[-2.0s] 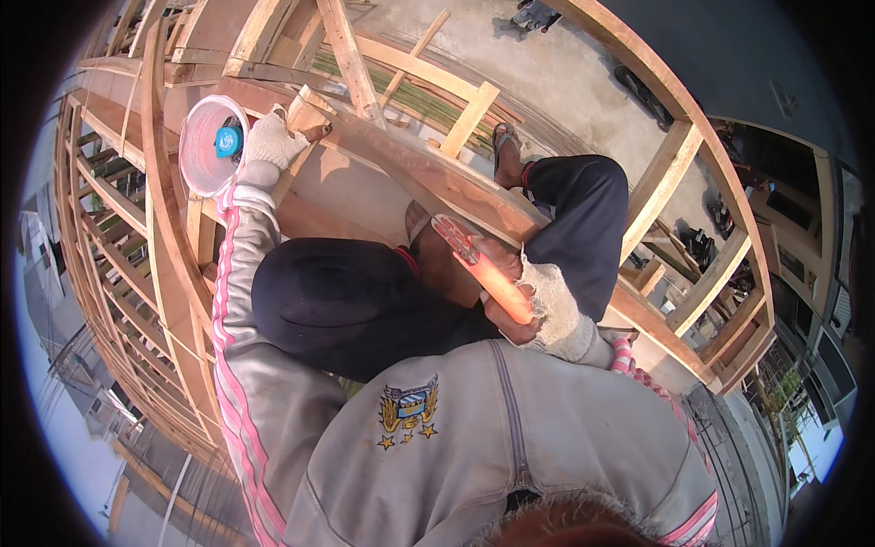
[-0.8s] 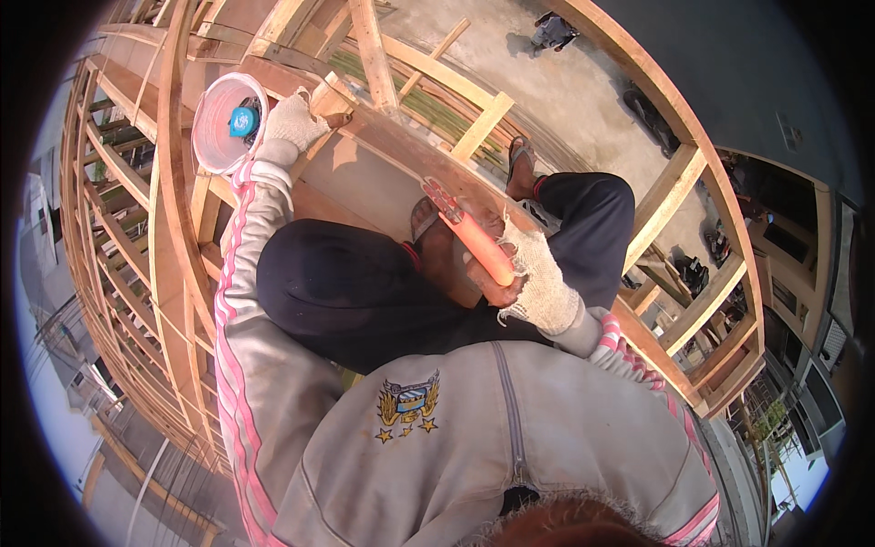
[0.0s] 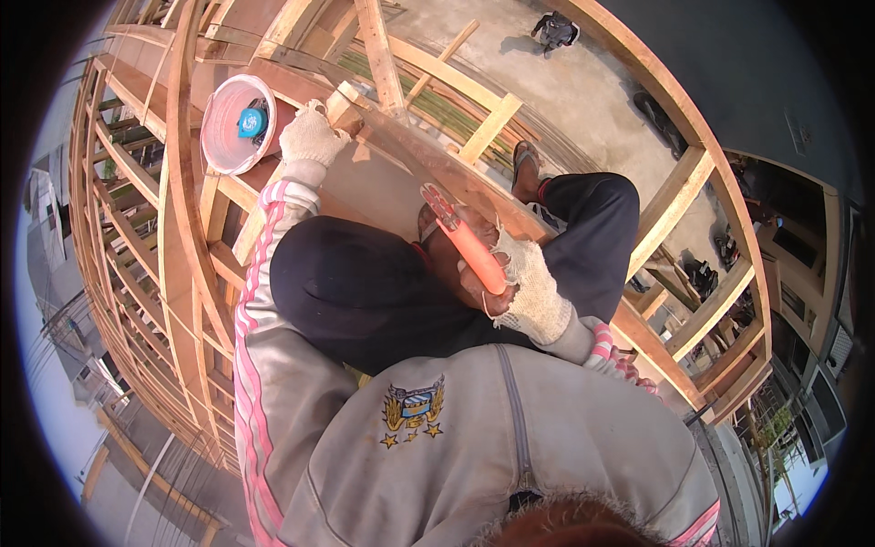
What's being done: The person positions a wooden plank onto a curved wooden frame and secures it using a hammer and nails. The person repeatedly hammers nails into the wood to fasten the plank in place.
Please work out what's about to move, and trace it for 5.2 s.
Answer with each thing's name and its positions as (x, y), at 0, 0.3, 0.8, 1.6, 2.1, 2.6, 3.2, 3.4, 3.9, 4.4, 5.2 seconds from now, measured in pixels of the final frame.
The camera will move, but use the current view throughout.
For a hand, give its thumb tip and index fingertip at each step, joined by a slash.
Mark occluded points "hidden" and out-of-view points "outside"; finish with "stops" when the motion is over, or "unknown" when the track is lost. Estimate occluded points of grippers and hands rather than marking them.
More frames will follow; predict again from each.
hand saw with orange handle: (428, 191) (390, 137) (398, 128) (454, 212) (454, 206) (449, 203) (429, 162) (445, 193) (426, 180) (396, 148) (390, 198)
short wooden plank: (284, 175) (290, 166) (292, 178) (290, 183) (288, 181) (286, 178) (285, 173) (282, 172) (275, 188) (283, 187) (242, 302)
left hand: (347, 132)/(319, 117) (353, 129)/(330, 111) (354, 126)/(335, 108) (353, 126)/(331, 108) (349, 127)/(329, 109) (348, 132)/(325, 116) (355, 127)/(326, 113) (354, 123)/(323, 110) (336, 135)/(314, 119) (352, 130)/(325, 115) (199, 295)/(187, 293)
right hand: (487, 257)/(465, 227) (442, 207)/(435, 162) (492, 180)/(460, 178) (500, 287)/(497, 233) (507, 281)/(491, 236) (496, 288)/(494, 246) (495, 248)/(490, 209) (498, 263)/(495, 229) (487, 271)/(476, 241) (466, 209)/(453, 162) (521, 246)/(506, 186)

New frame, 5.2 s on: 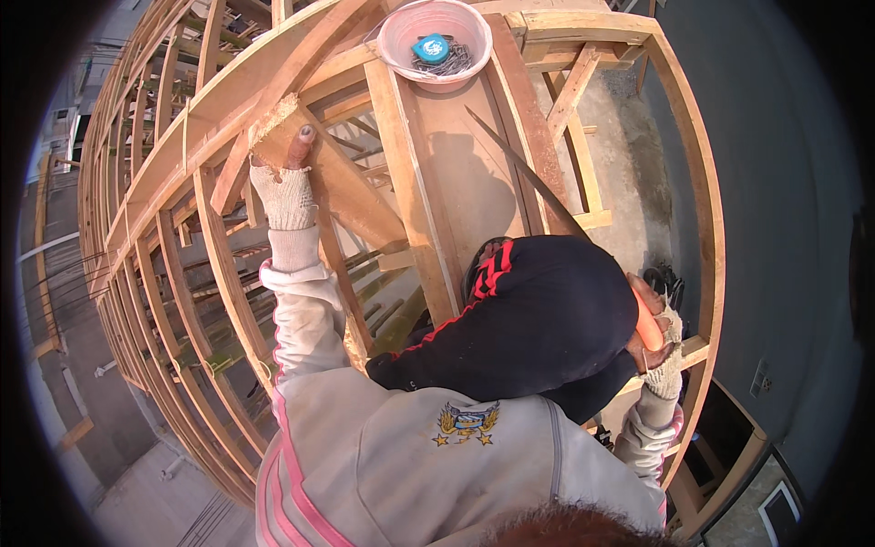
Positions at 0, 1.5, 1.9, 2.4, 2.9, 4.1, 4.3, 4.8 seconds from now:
hand saw with orange handle: (574, 226) (446, 163) stops
short wooden plank: (332, 178) (378, 210) (375, 213) (422, 247) (581, 412) (574, 418) (571, 418) (567, 394)
left hand: (306, 127)/(278, 113) (419, 198)/(386, 168) (400, 194)/(367, 158) (505, 235)/(472, 113) (663, 422)/(697, 341) (617, 440)/(618, 421) (607, 441)/(607, 425) (604, 419)/(605, 404)
right hand: (619, 325)/(629, 280) (534, 243)/(537, 227) (631, 385)/(638, 373) (610, 332)/(634, 302) (566, 437)/(575, 443) (573, 410)/(585, 426) stops

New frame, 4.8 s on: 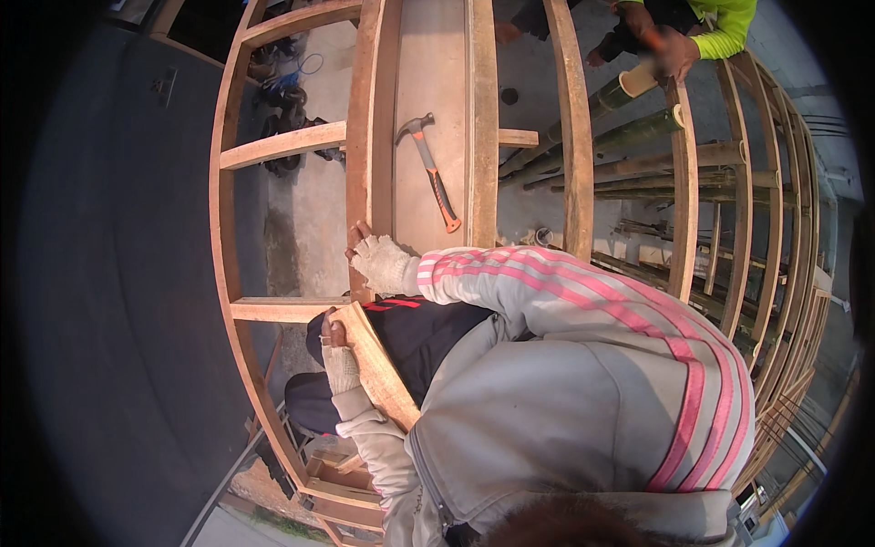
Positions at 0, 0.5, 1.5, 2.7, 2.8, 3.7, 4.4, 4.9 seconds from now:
short wooden plank: (377, 365) (379, 364) (274, 377) (386, 224) (383, 228) (386, 225) stops
left hand: (334, 323)/(334, 309) (337, 321)/(334, 309) (156, 373)/(168, 332) (442, 416)/(443, 420) (442, 417)/(442, 418) (419, 425)/(420, 426) (345, 445)/(344, 439) (331, 397)/(312, 397)
right hand: (370, 279)/(353, 249) (369, 279)/(352, 249) (348, 411)/(323, 375) (436, 254)/(425, 215) (431, 259)/(421, 220) (435, 254)/(423, 217) (429, 253)/(418, 218) (433, 249)/(423, 211)

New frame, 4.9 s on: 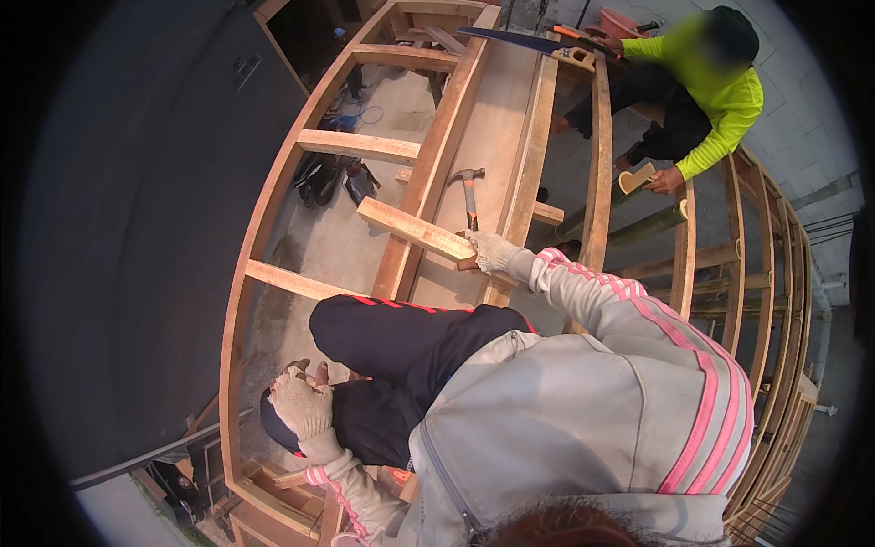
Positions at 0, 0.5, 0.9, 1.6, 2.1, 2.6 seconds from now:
left hand: (321, 369)/(301, 365) (369, 340)/(363, 340) (349, 341)/(348, 346) (373, 325)/(372, 322) (179, 482)/(129, 327) outside

